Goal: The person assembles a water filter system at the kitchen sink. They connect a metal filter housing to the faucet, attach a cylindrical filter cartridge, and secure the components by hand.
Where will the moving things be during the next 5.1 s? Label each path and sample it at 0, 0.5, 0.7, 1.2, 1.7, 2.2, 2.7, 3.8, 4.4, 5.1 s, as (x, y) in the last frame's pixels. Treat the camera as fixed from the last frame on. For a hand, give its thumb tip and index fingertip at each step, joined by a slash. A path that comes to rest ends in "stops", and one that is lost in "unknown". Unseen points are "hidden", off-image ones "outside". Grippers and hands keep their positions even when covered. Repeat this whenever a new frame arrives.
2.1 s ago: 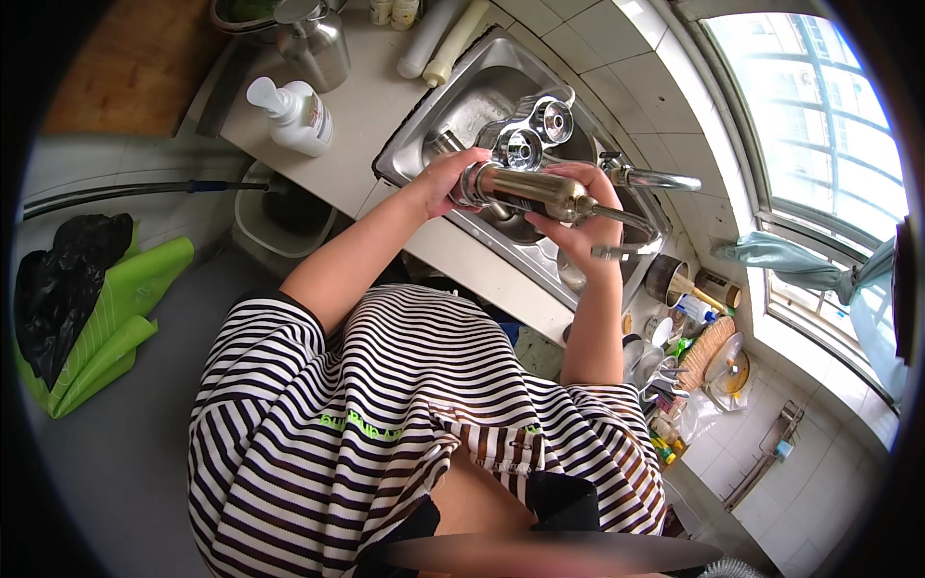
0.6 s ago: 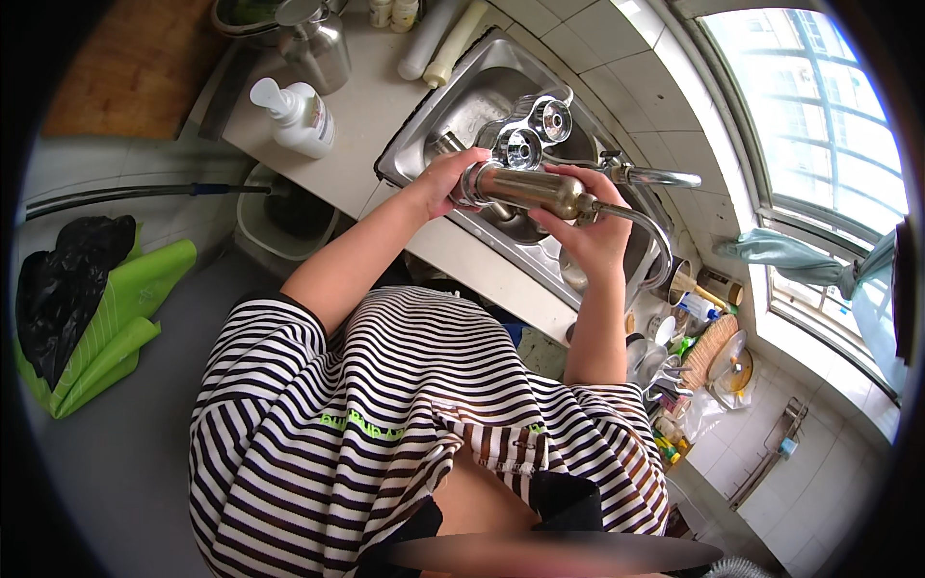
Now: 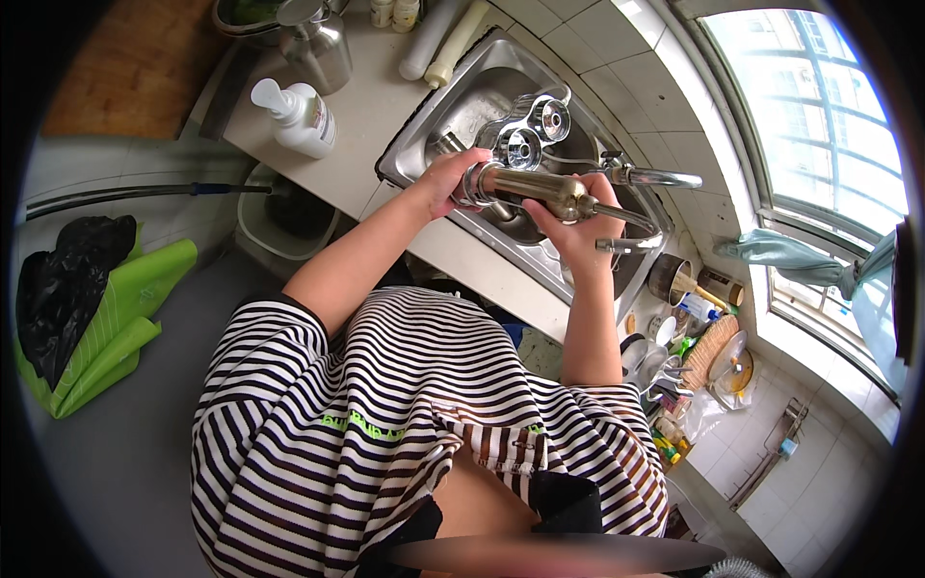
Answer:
chrome three-socket filter base: (516, 147) (520, 151) (518, 150) (513, 152) (509, 154) (506, 154) (501, 151) (465, 139) (458, 146) (461, 147)
steel filter housing with curved spout: (535, 189) (527, 197) (526, 196) (526, 196) (522, 199) (522, 200) (491, 191) (439, 176) (436, 193) (447, 189)
left hand: (485, 152)/(491, 168) (485, 153)/(491, 170) (483, 152)/(489, 167) (482, 153)/(489, 168) (479, 156)/(485, 171) (474, 158)/(481, 171) (462, 159)/(476, 174) (453, 141)/(470, 152) (450, 153)/(453, 144) (454, 156)/(454, 147)
right hand: (529, 207)/(563, 186) (528, 225)/(541, 173) (518, 221)/(543, 174) (520, 224)/(550, 165) (607, 227)/(600, 204) (587, 224)/(601, 190) (490, 209)/(517, 164) (517, 199)/(527, 187) (515, 137)/(519, 128) (441, 65)/(463, 58)

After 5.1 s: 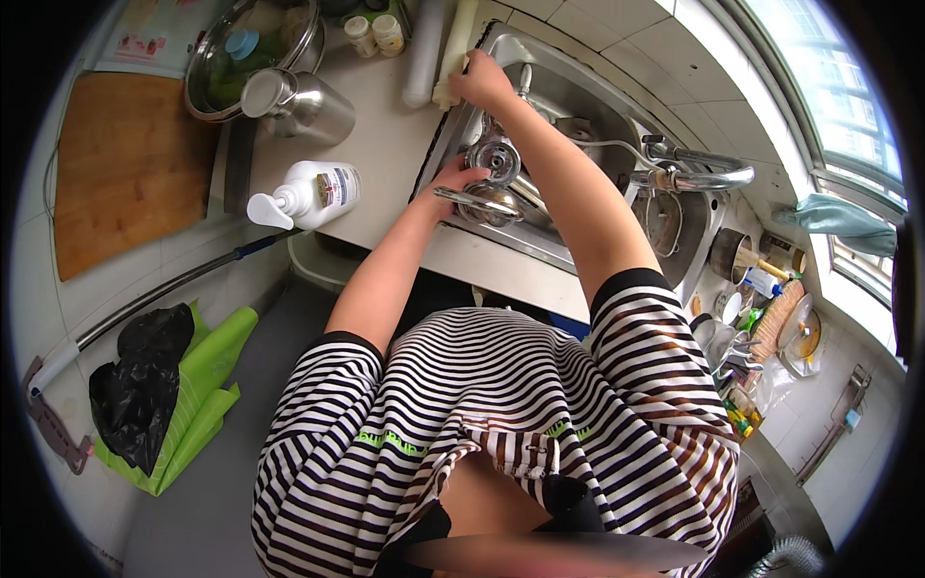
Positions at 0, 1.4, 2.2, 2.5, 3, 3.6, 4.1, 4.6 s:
steel filter housing with curved spout: (488, 205) (486, 204) (506, 212) (515, 208) (532, 212) (534, 210) (541, 211) (546, 209)
cream filter cartridge: (458, 48) (568, 118) (586, 144) (587, 158) (582, 177) (577, 181) (583, 173) (524, 168)
left hand: (487, 172)/(486, 158) (488, 170)/(489, 159) (498, 178)/(492, 160) (503, 179)/(495, 162) (511, 181)/(497, 164) stops
right hand: (448, 77)/(469, 62) (569, 116)/(560, 114) (539, 159)/(562, 139) (542, 166)/(557, 148) (525, 177)/(540, 161) (519, 174)/(527, 158) (559, 211)/(563, 176) (537, 169)/(538, 145)

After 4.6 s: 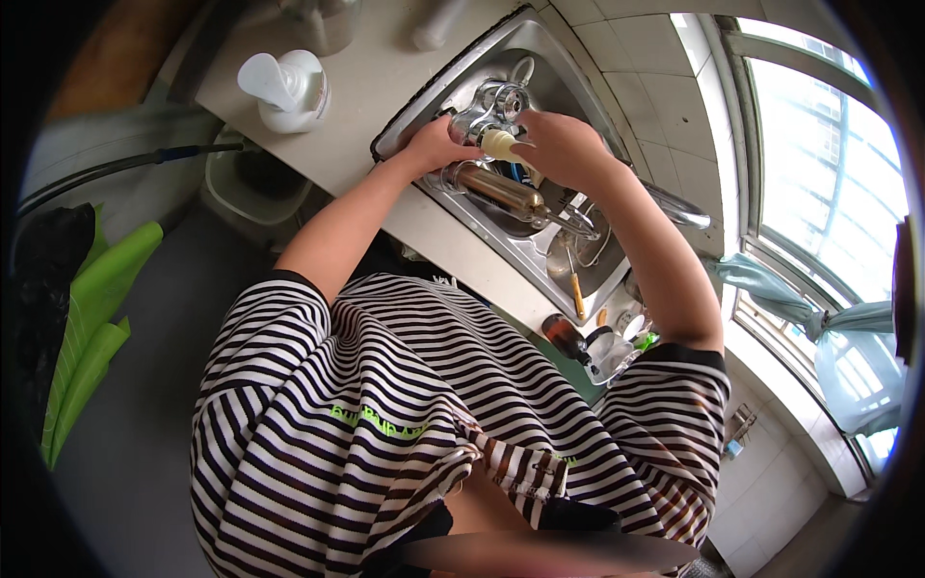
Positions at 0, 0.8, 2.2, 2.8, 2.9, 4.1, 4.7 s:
chrome three-socket filter base: (476, 127) (467, 131) (412, 158) (461, 198) (464, 199) (493, 216) (513, 237)
steel filter housing with curved spout: (500, 191) (489, 198) (372, 216) (382, 224) (381, 229) (385, 231) (396, 233)
cream filter cartridge: (509, 146) (484, 149) (436, 189) (444, 195) (448, 197) (433, 222) (460, 220)
left hand: (479, 154)/(458, 135) (482, 168)/(455, 148) (395, 174)/(407, 131) (399, 174)/(401, 146) (396, 174)/(400, 144) (377, 169)/(387, 156) (381, 174)/(390, 149)
right hand: (522, 151)/(528, 129) (504, 173)/(512, 160) (421, 156)/(416, 135) (388, 170)/(399, 145) (387, 170)/(397, 143) (371, 175)/(384, 146) (507, 189)/(524, 173)

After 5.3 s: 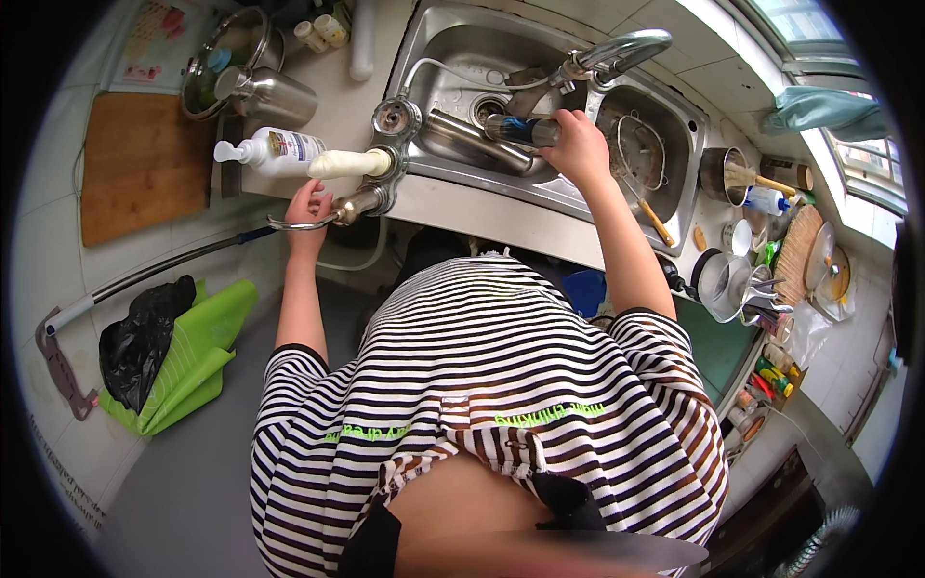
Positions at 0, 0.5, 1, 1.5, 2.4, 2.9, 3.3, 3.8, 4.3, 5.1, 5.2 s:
steel purifier canister with blue label: (526, 131) (517, 123) (416, 138) (405, 135) (456, 100) (498, 103) (498, 104) (488, 96) (467, 91) (448, 114) (446, 118)
steel purifier canister with blue label: (478, 142) (478, 142) (478, 142) (477, 135) (585, 113) (562, 85) (544, 91) (545, 85) (536, 86) (487, 115) (484, 118)
left hand: (330, 194)/(321, 179) (324, 240)/(301, 240) (446, 148)/(408, 131) (436, 148)/(397, 130) (469, 100)/(444, 78) (495, 75)/(498, 69) (497, 78)/(495, 66) (492, 74)/(478, 56) (476, 76)/(457, 60) (476, 145)/(423, 109) (479, 149)/(425, 112)
right hand: (546, 150)/(556, 122) (499, 124)/(507, 65) (473, 130)/(474, 93) (511, 164)/(516, 145) (603, 71)/(612, 35) outside outside outside outside (515, 115)/(519, 118) (510, 121)/(510, 125)

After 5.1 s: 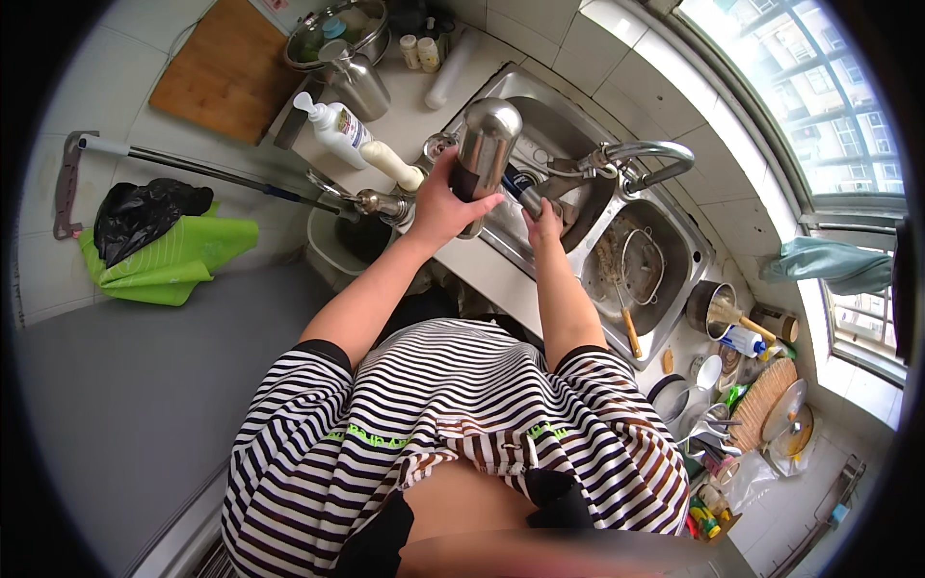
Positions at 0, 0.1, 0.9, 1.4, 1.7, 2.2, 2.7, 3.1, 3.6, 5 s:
steel purifier canister with blue label: (481, 159) (478, 162) (537, 214) (546, 94) (333, 84) (336, 144) (458, 96) (517, 222) (479, 203) (489, 194)
steel purifier canister with blue label: (517, 186) (515, 188) (485, 188) (485, 188) (485, 188) (485, 188) (485, 188) (485, 188) (511, 198) (534, 199)
left hand: (494, 197)/(466, 151) (495, 201)/(466, 154) (525, 243)/(510, 194) (398, 240)/(375, 233) (408, 227)/(378, 209) (412, 226)/(387, 205) (419, 257)/(413, 245) (523, 202)/(536, 213) (498, 206)/(485, 187) (505, 196)/(502, 168)
right hand: (542, 196)/(545, 201) (535, 200)/(535, 204) (542, 224)/(556, 171) (634, 80)/outside (337, 67)/outside (360, 144)/(321, 95) (505, 67)/outside (516, 273)/(541, 258) (511, 226)/(530, 211) (528, 257)/(532, 218)

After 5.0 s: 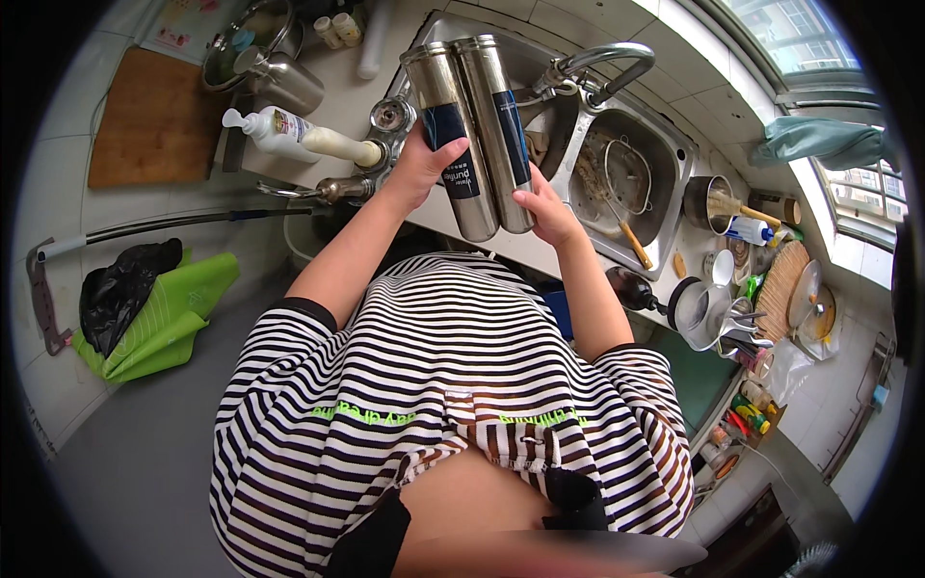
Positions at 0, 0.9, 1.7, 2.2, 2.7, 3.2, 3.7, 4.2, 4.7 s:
steel purifier canister with blue label: (451, 142) (482, 110) (490, 95) (485, 105) (484, 112) (490, 118) (473, 137) (414, 154) (295, 201)
steel purifier canister with blue label: (500, 134) (513, 122) (513, 116) (515, 118) (512, 121) (545, 172) (563, 179) (409, 124) (226, 177)
left hand: (469, 138)/(458, 112) (482, 131)/(475, 106) (484, 123)/(475, 98) (483, 125)/(474, 100) (482, 122)/(476, 104) (490, 121)/(484, 134) (486, 145)/(462, 156) (455, 190)/(435, 157) (383, 212)/(350, 200)
right hand: (511, 194)/(504, 154) (518, 186)/(516, 143) (520, 180)/(517, 138) (519, 184)/(517, 140) (519, 178)/(515, 142) (554, 209)/(550, 195) (570, 254)/(596, 214) (591, 177)/(564, 103) (377, 56)/(263, 77)

